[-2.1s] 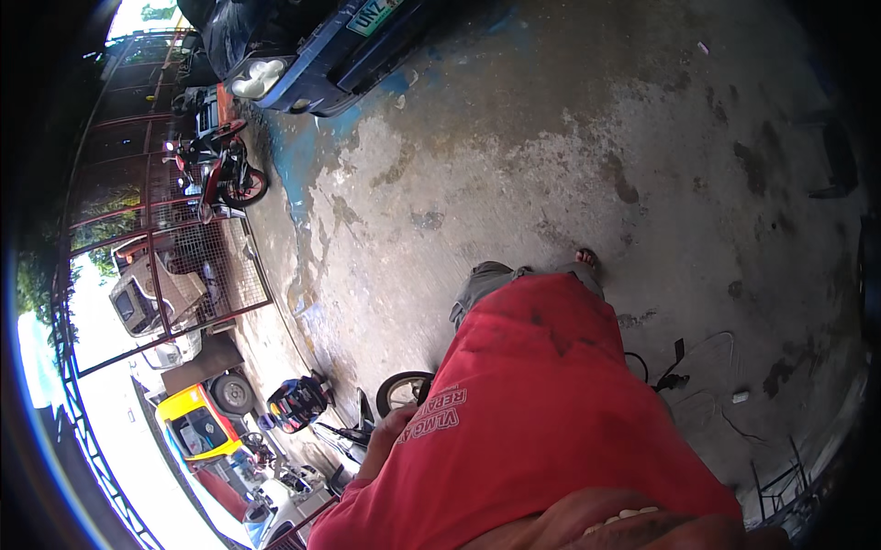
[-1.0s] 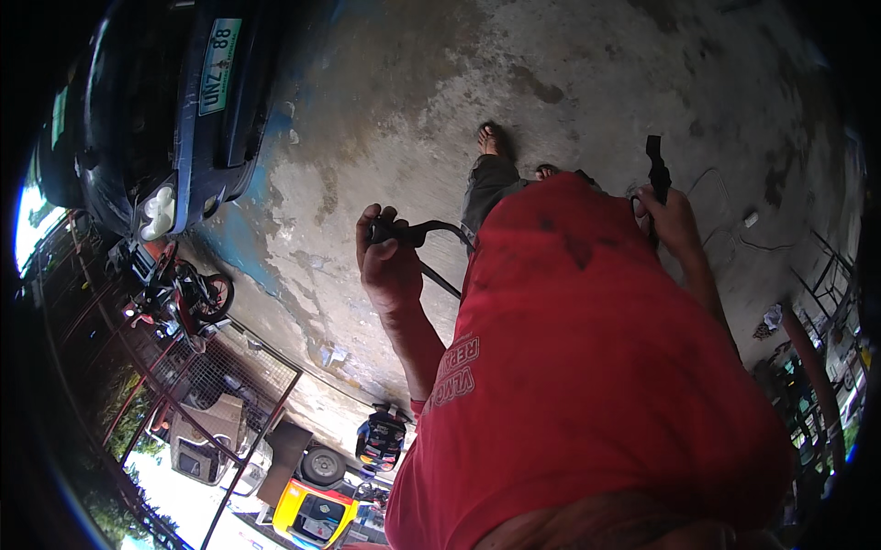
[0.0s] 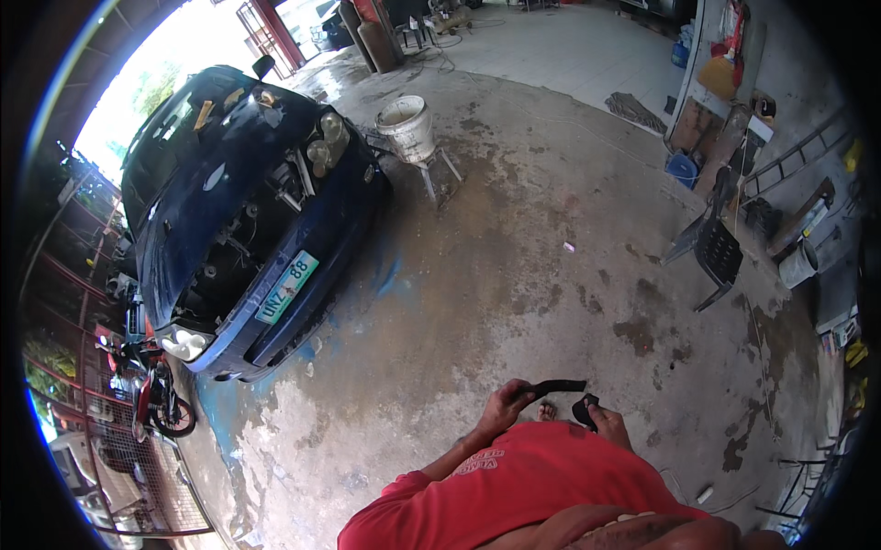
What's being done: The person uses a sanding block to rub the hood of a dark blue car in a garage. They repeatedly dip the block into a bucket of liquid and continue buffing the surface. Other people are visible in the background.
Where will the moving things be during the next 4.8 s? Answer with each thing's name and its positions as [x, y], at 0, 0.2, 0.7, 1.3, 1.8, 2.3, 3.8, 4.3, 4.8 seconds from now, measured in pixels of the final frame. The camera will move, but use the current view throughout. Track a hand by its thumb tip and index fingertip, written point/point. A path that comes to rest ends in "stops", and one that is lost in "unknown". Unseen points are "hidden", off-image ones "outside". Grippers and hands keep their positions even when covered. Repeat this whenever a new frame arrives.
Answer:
left hand: [531, 395]/[532, 387] [543, 371]/[541, 362] [544, 328]/[552, 323] [529, 257]/[533, 257] [552, 193]/[551, 190] [546, 175]/[539, 170] outside unknown
right hand: [591, 410]/[583, 415] [603, 386]/[594, 391] [576, 333]/[565, 347] [544, 261]/[532, 272] [552, 205]/[549, 216] [539, 180]/[538, 205] unknown

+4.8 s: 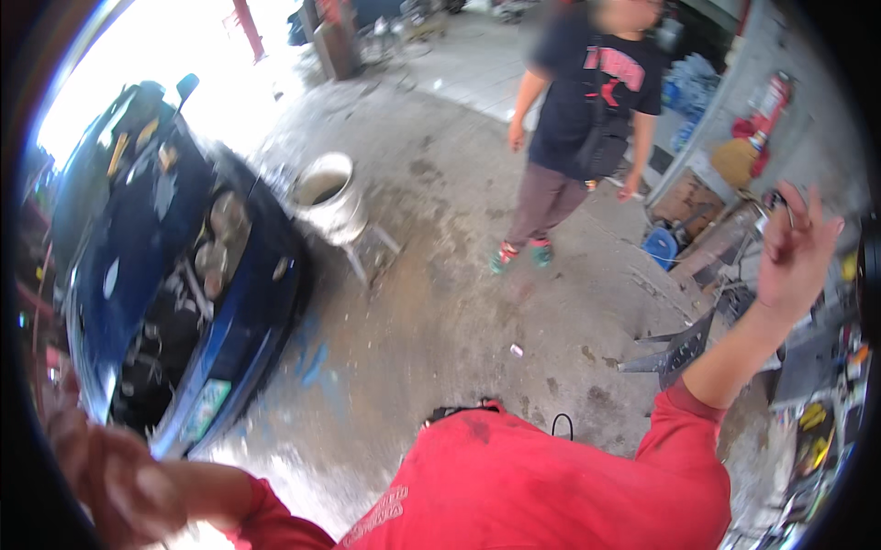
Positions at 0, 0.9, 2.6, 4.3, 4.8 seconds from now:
right hand: [826, 218]/[811, 173] [428, 312]/[415, 305] unknown

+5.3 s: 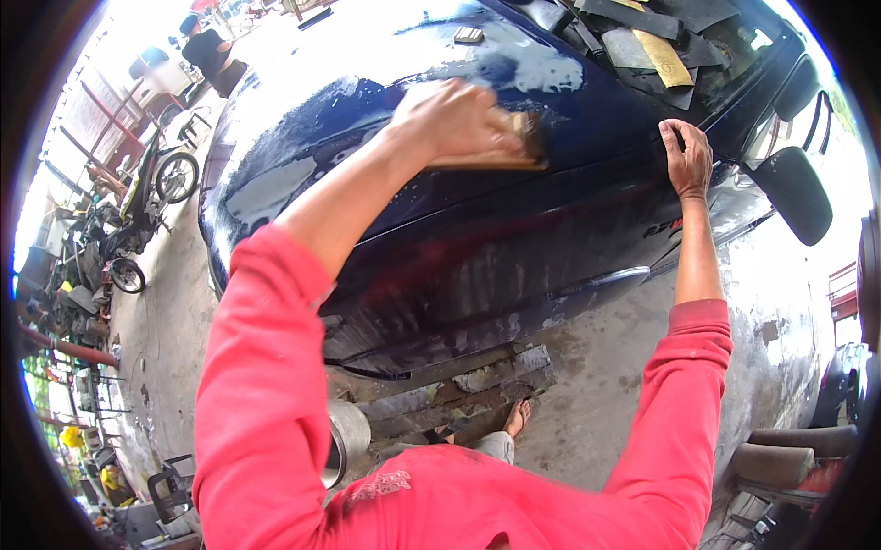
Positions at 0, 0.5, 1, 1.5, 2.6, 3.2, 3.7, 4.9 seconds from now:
wooden sanding block with handle: [482, 143] [456, 153] [441, 148] [414, 153] [489, 139] [459, 155] [466, 137] [378, 144]
left hand: [504, 143]/[463, 122] [468, 155]/[434, 132] [443, 153]/[409, 128] [413, 158]/[378, 139] [505, 142]/[481, 116] [271, 310]/[240, 304] [280, 265]/[265, 262] [271, 269]/[260, 263]
right hand: [661, 123]/[668, 123] [665, 122]/[670, 122] [666, 120]/[673, 123] [669, 124]/[674, 125] [567, 88]/[597, 53] [376, 181]/[387, 158] [383, 162]/[400, 140] [308, 173]/[332, 153]

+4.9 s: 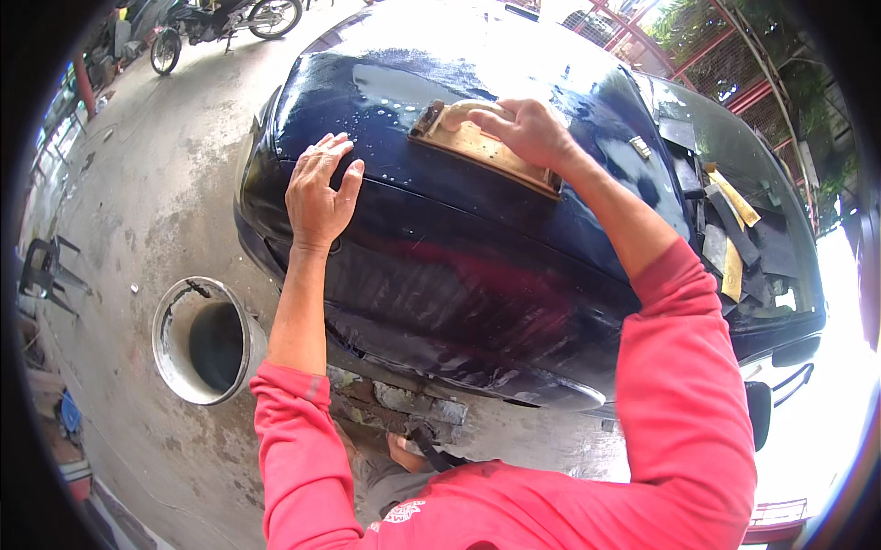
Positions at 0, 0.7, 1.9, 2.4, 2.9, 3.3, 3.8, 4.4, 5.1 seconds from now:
wooden sanding block with handle: [486, 147] [571, 223] [510, 172] [515, 176] [535, 201] [417, 166] [398, 144] [416, 168] [364, 97]
left hand: [356, 159]/[349, 144] [355, 162]/[348, 145] [345, 166]/[346, 147] [204, 325]/[208, 328] [219, 298]/[218, 309] [232, 179]/[233, 172] [232, 377]/[229, 380] [236, 379]/[235, 390] [240, 379]/[234, 390]
right hand: [479, 122]/[499, 126] [569, 198]/[582, 209] [494, 151]/[513, 153] [505, 153]/[522, 161] [537, 181]/[553, 193] [402, 146]/[437, 145] [399, 128]/[398, 118] [394, 138]/[433, 137] [343, 77]/[381, 73]

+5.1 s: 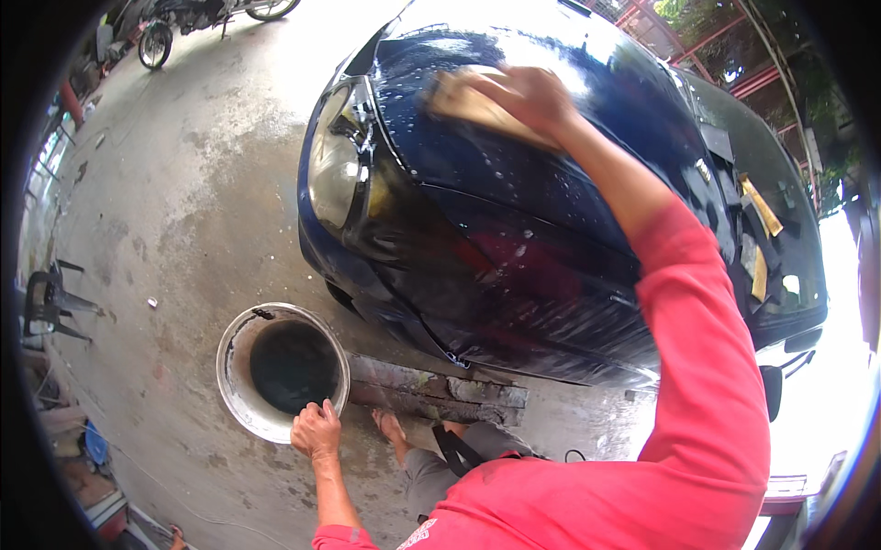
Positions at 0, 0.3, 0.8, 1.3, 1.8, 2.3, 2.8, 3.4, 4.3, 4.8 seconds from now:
wooden sanding block with handle: [489, 109] [568, 199] [595, 203] [612, 191] [602, 170] [696, 256] [699, 262] [724, 279] [687, 273] [703, 257]
left hand: [325, 403]/[320, 415] [326, 402]/[320, 415] [327, 403]/[318, 410] [272, 351]/[286, 355] [646, 196]/[650, 144] [706, 271]/[700, 235] [709, 278]/[705, 242] [732, 289]/[731, 262] [700, 299]/[689, 260] [718, 291]/[718, 262]
right hand: [473, 86]/[499, 81] [564, 184]/[582, 179] [593, 189]/[600, 177] [619, 180]/[625, 176] [593, 147]/[589, 135] [737, 323]/[739, 316] [742, 322]/[738, 319] [745, 320]/[740, 319] [738, 311]/[735, 313] [732, 301]/[731, 309]

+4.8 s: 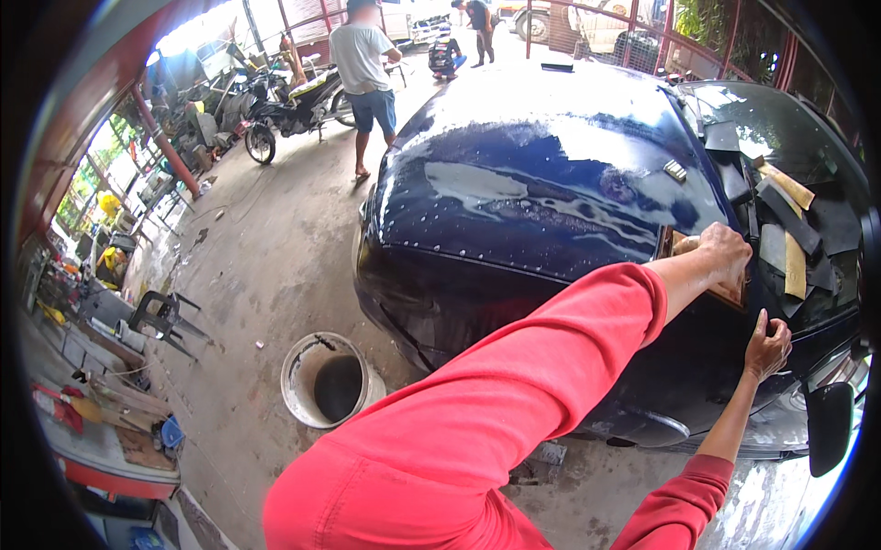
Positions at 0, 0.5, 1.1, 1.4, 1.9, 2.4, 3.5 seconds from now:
wooden sanding block with handle: [702, 267] [640, 265] [658, 263] [685, 255] [644, 243] [640, 250] [686, 269]
left hand: [729, 301]/[725, 267] [663, 288]/[654, 260] [679, 284]/[669, 253] [712, 261]/[704, 225] [662, 255]/[642, 226] [653, 254]/[635, 226] [695, 273]/[684, 252]

